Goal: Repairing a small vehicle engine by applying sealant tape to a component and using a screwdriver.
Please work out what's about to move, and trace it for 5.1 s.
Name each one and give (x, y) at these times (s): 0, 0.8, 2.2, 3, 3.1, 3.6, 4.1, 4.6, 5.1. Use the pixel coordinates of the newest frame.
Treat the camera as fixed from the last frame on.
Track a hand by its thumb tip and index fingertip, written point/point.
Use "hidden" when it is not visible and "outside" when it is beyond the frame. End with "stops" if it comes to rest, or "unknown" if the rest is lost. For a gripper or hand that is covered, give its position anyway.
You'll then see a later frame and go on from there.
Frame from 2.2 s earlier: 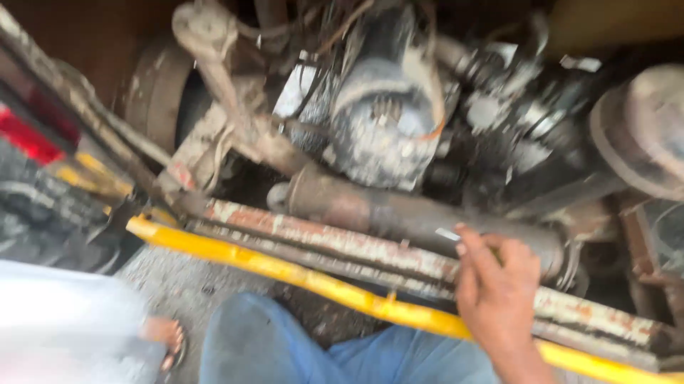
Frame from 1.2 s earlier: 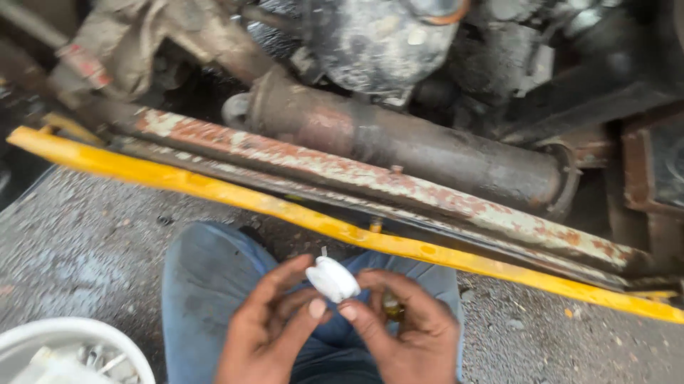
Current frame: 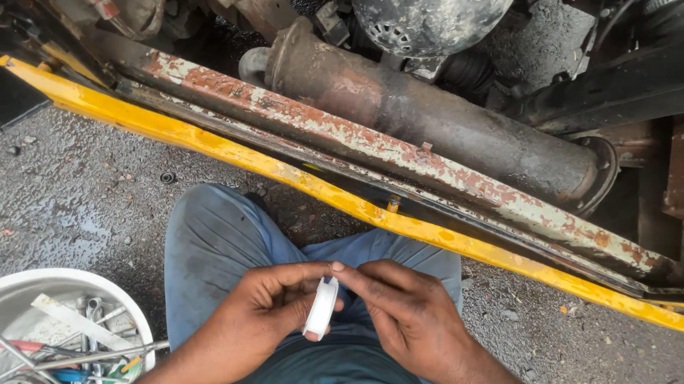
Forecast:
white sealant tape roll: (321, 309) (315, 322) (321, 329) (311, 324) (314, 322) (323, 339) stops
small screwdriver with translucent yellow handle: hidden (354, 278) (396, 274) (398, 275) (393, 275) (395, 272) (401, 271) (401, 273) (409, 272)
left hand: (319, 302)/(341, 274) (319, 321)/(347, 281) (322, 326)/(347, 272) stops
right hand: (361, 300)/(336, 266) (363, 297)/(337, 273) (376, 283)/(357, 258) (378, 275)/(376, 249) (377, 278)/(372, 249) (380, 275)/(378, 250) (384, 274)/(386, 252) stops

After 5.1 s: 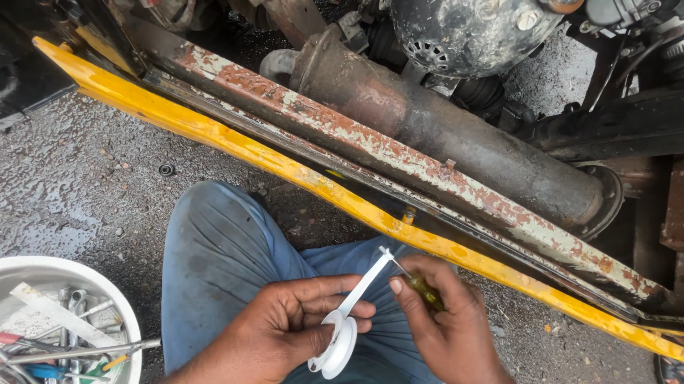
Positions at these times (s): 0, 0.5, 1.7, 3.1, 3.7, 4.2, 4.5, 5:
small screwdriver with translucent yellow handle: (420, 288) (429, 289) (434, 285) (441, 281) (442, 285) (440, 279) stops
left hand: (334, 339)/(366, 285) (331, 329)/(354, 285) (336, 336)/(368, 299) stops
right hand: (397, 290)/(400, 267) (408, 291)/(403, 263) (415, 287)/(420, 272) (417, 282)/(414, 259) (414, 288)/(423, 268) (423, 288)/(416, 264) (414, 294)/(427, 265) (420, 289)/(410, 270)

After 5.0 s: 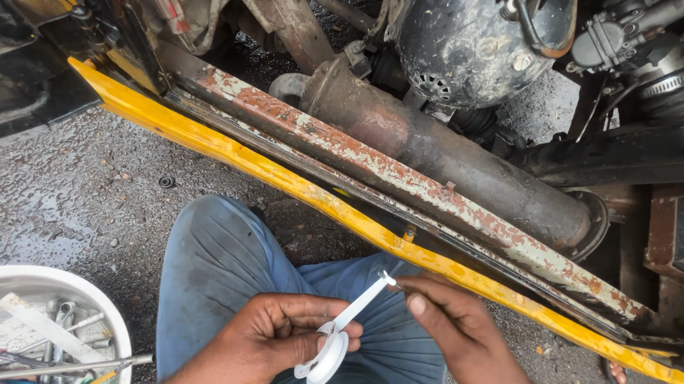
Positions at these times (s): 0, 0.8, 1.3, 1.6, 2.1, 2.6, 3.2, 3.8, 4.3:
right hand: (403, 306)/(395, 287) (404, 307)/(398, 289) (399, 307)/(399, 290) (397, 306)/(393, 281) (402, 302)/(401, 288) (394, 305)/(407, 291) (398, 311)/(402, 288) (393, 315)/(395, 298) (390, 312)/(402, 297)

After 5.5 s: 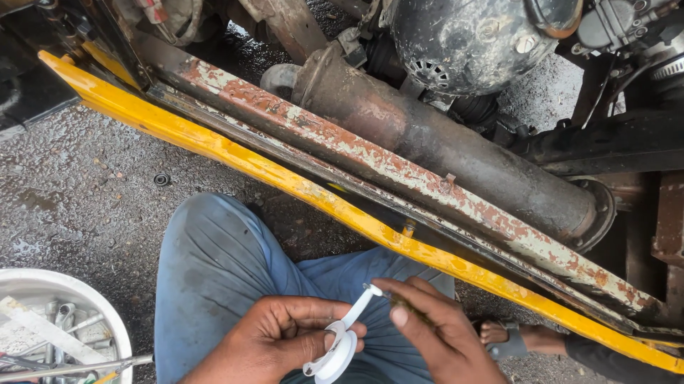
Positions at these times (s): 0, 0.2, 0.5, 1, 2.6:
white sealant tape roll: (335, 355) (337, 357) (336, 355) (336, 357) (327, 329)
left hand: (333, 342)/(357, 321) (332, 346)/(358, 323) (330, 346)/(358, 320) (336, 345)/(356, 316) (355, 325)/(353, 320)
right hand: (389, 316)/(381, 287) (388, 316)/(395, 300) (383, 317)/(380, 283) (373, 322)/(387, 293) (370, 331)/(362, 307)

